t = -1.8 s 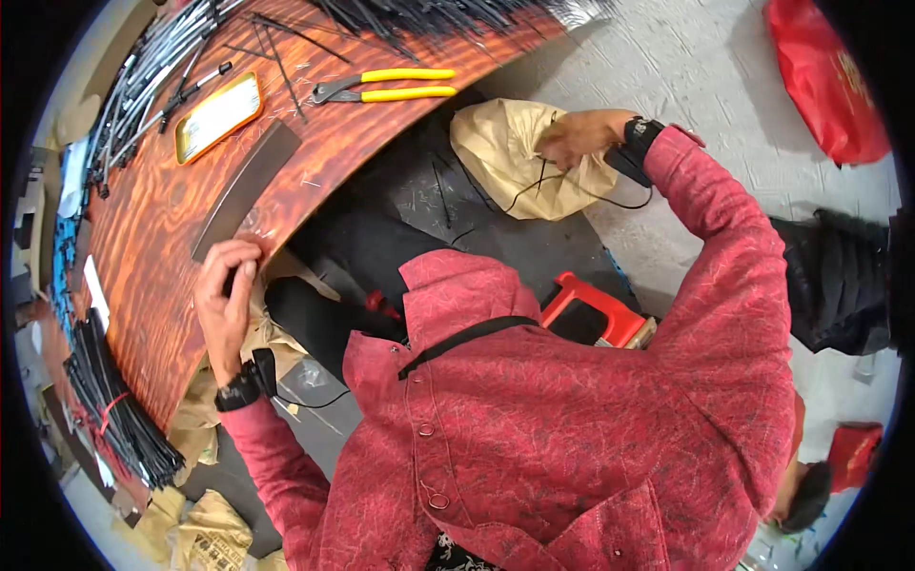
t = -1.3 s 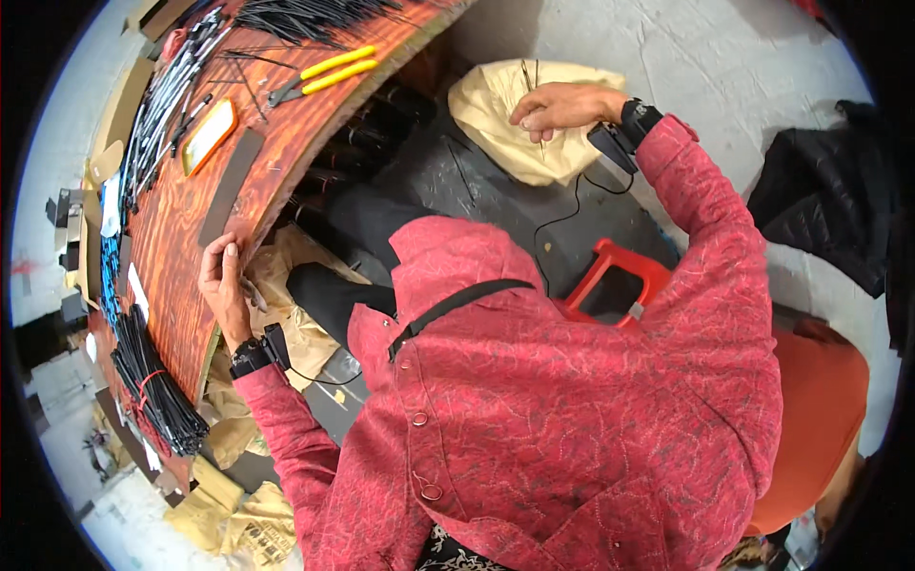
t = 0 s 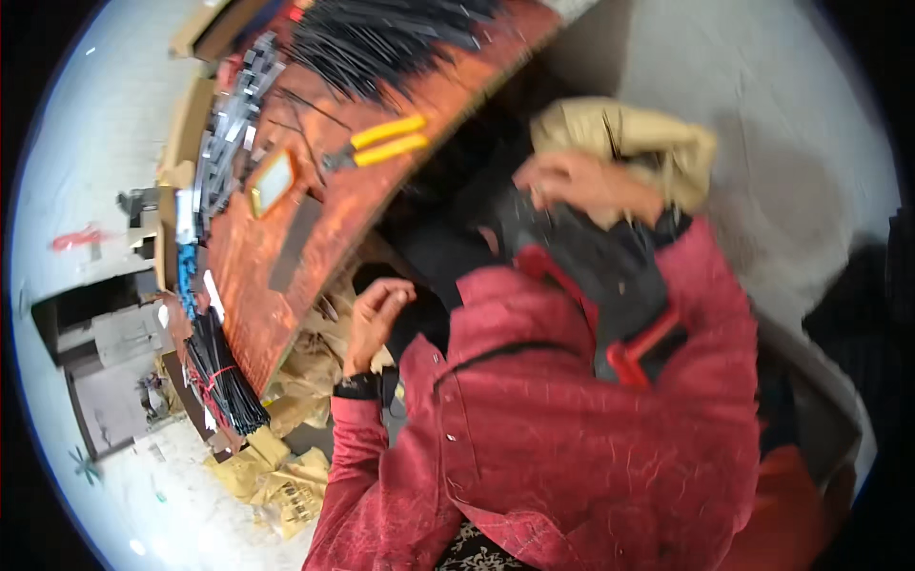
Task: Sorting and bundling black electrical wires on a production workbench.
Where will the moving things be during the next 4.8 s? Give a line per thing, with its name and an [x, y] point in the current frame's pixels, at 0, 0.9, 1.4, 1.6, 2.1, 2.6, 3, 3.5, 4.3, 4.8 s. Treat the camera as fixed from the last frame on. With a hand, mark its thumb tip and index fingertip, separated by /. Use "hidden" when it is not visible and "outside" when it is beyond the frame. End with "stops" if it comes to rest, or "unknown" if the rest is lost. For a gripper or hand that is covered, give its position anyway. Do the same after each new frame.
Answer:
left hand: [403, 295]/[409, 290] [426, 317]/[432, 315] [491, 265]/[501, 257] [581, 254]/[595, 217] [572, 290]/[576, 294] [502, 214]/[528, 227] [480, 233]/[502, 246] [480, 344]/[491, 334] [488, 340]/[493, 332] [510, 327]/[504, 329]
right hand: [540, 186]/[526, 187] [587, 376]/[590, 378] [615, 261]/[617, 261] [579, 199]/[571, 194] [608, 125]/[599, 105] [591, 279]/[569, 275] [531, 352]/[520, 340] [538, 369]/[538, 364] [519, 335]/[519, 309] [530, 337]/[519, 309]

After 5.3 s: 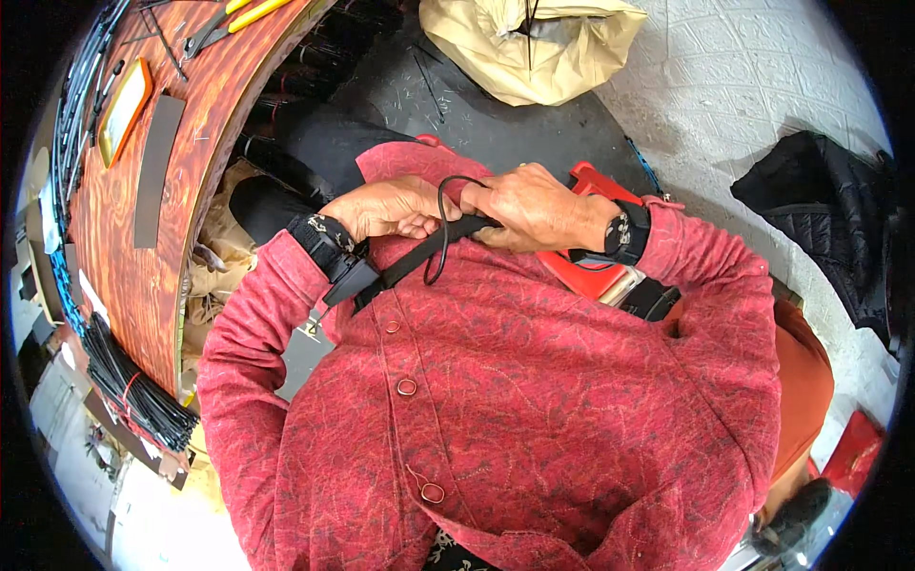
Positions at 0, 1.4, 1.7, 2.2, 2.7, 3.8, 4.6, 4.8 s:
left hand: [456, 211]/[456, 217] [241, 220]/[255, 205] [219, 267]/[225, 256] [169, 308]/[173, 293] unknown
right hand: [485, 234]/[479, 205] outside/[457, 2] outside unknown

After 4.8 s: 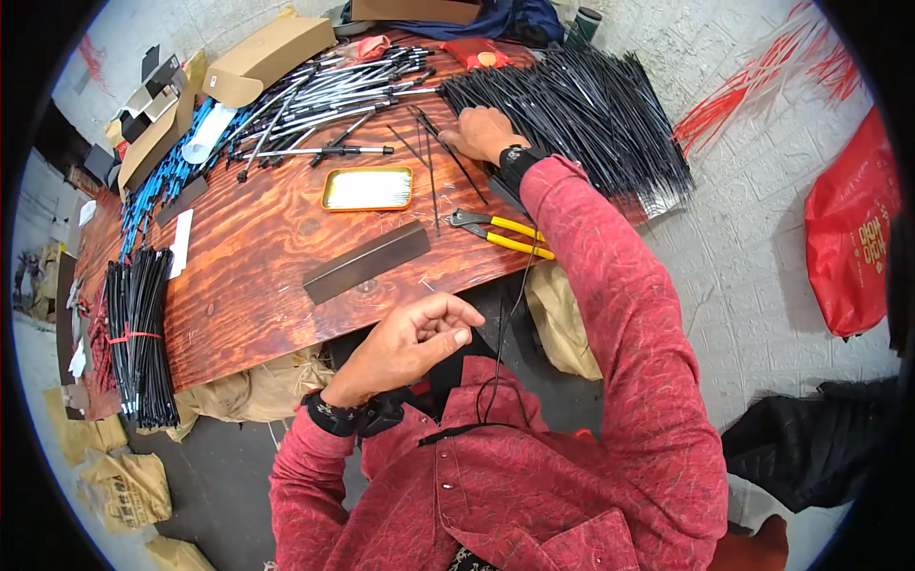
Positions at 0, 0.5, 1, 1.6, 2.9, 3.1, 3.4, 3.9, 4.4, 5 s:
bundle of thin black rods: hidden [456, 115] [479, 111] [490, 95] [331, 181] [303, 192] [300, 207] [297, 191] [461, 184] [481, 166]
yellow-handled pliers: [502, 233] [502, 233] [502, 233] [502, 233] [502, 233] [502, 233] [488, 227] [521, 207] stops
left hand: [466, 334]/[477, 323] [451, 333]/[460, 324] [442, 311]/[450, 301] [409, 175]/[406, 160] [241, 159]/[256, 168] [208, 189]/[224, 192] [204, 210]/[220, 209] [165, 132]/[197, 124] [489, 118]/[483, 123] [519, 156]/[507, 155]
right hand: [442, 138]/[464, 128] [451, 134]/[464, 121] [464, 89]/[474, 90] [474, 78]/[483, 78] [428, 175]/[426, 187] [468, 188]/[465, 186] [485, 235]/[483, 212] [503, 203]/[504, 189] [513, 222]/[509, 211] [514, 237]/[508, 228]

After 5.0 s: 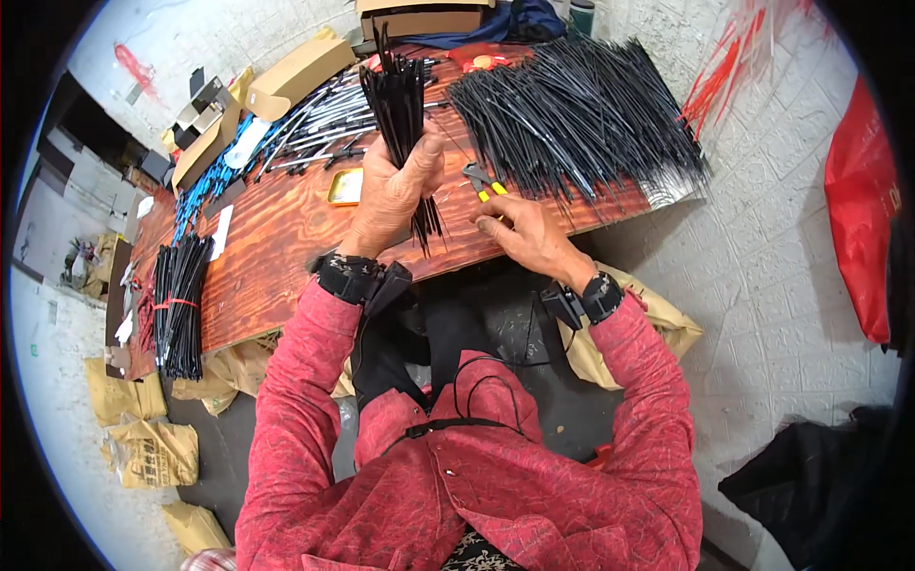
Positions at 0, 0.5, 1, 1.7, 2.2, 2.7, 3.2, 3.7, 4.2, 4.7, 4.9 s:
bundle of thin black rods: [409, 150] [411, 268] [418, 302] [404, 294] [406, 294] [377, 297] [325, 263] [343, 284] [336, 290] [337, 252] [360, 218]
small bunch of thin black rods: hidden hidden hidden [408, 235] [447, 219] [438, 220] [419, 211] stops
yellow tin tray with white parts: [352, 187] [352, 187] [352, 187] [352, 187] [352, 187] [352, 187] [352, 187] [352, 187] [366, 185] [393, 166] [392, 166]
left hand: [438, 137]/[440, 139] [385, 210]/[408, 208] [391, 254]/[413, 241] [389, 254]/[398, 247] [397, 258]/[404, 246] [353, 256]/[368, 248] [266, 239]/[272, 237] [294, 257]/[301, 256] [286, 263]/[291, 263] [288, 236]/[295, 238] [299, 210]/[309, 211]
right hand: [484, 222]/[485, 215] [427, 267]/[439, 274] [434, 283]/[444, 286] [426, 255]/[436, 261] [445, 219]/[455, 225] [452, 224]/[454, 204] [433, 300]/[417, 280] [398, 245]/[386, 216] [393, 194]/[407, 187] [419, 188]/[425, 169] [346, 228]/[331, 189]

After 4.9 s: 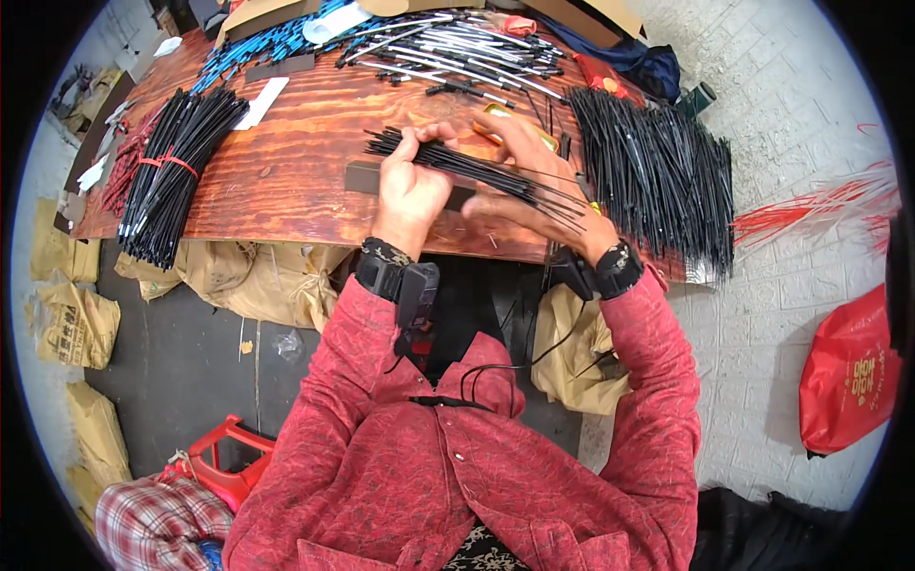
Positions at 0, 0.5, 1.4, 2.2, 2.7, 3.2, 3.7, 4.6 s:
bundle of thin black rods: [472, 168] [468, 76] [480, 98] [445, 158] [458, 168] [471, 191] [455, 220] [464, 225]
dark brown rectangular bar: [412, 186] [412, 186] [412, 186] [412, 186] [412, 186] [421, 170] [432, 175] [432, 175]
left hand: [404, 122]/[418, 130] [432, 99]/[464, 87] [411, 106]/[432, 98] [412, 105]/[421, 114] [424, 161]/[422, 144] [421, 183]/[414, 155] [432, 252]/[429, 249] [444, 248]/[465, 267]
right hand: [483, 178]/[486, 129] [443, 51]/[461, 66] [464, 87]/[468, 97] [497, 217]/[480, 243] [521, 234]/[509, 254] [510, 254]/[496, 269] [493, 290]/[480, 302] [509, 312]/[487, 332]

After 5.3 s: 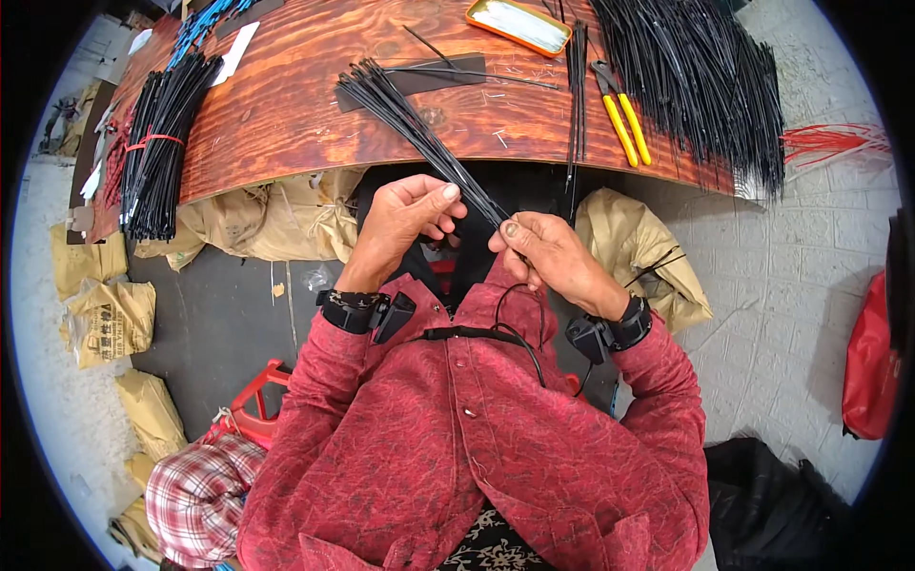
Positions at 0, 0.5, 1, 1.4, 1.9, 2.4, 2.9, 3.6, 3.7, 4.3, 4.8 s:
bundle of thin black rods: [432, 148] [429, 150] [428, 147] [428, 145] [408, 147] [364, 116] [398, 58] outside [408, 1] [288, 149] [345, 192]
left hand: [448, 185]/[454, 197] [436, 167]/[439, 175] [438, 162]/[435, 179] [437, 163]/[435, 176] [406, 147]/[442, 140] [244, 60]/[300, 21] outside [475, 1]/[472, 3] outside/[453, 12] [258, 117]/[319, 141] [271, 159]/[318, 176]
right hand: [506, 223]/[498, 249] [507, 224]/[497, 247] [501, 224]/[498, 230] [501, 226]/[487, 245] [498, 236]/[487, 263] [487, 237]/[480, 256] [489, 184]/[477, 204] [490, 208]/[479, 214] [488, 208]/[478, 216] [490, 205]/[480, 211] [465, 247]/[455, 249]

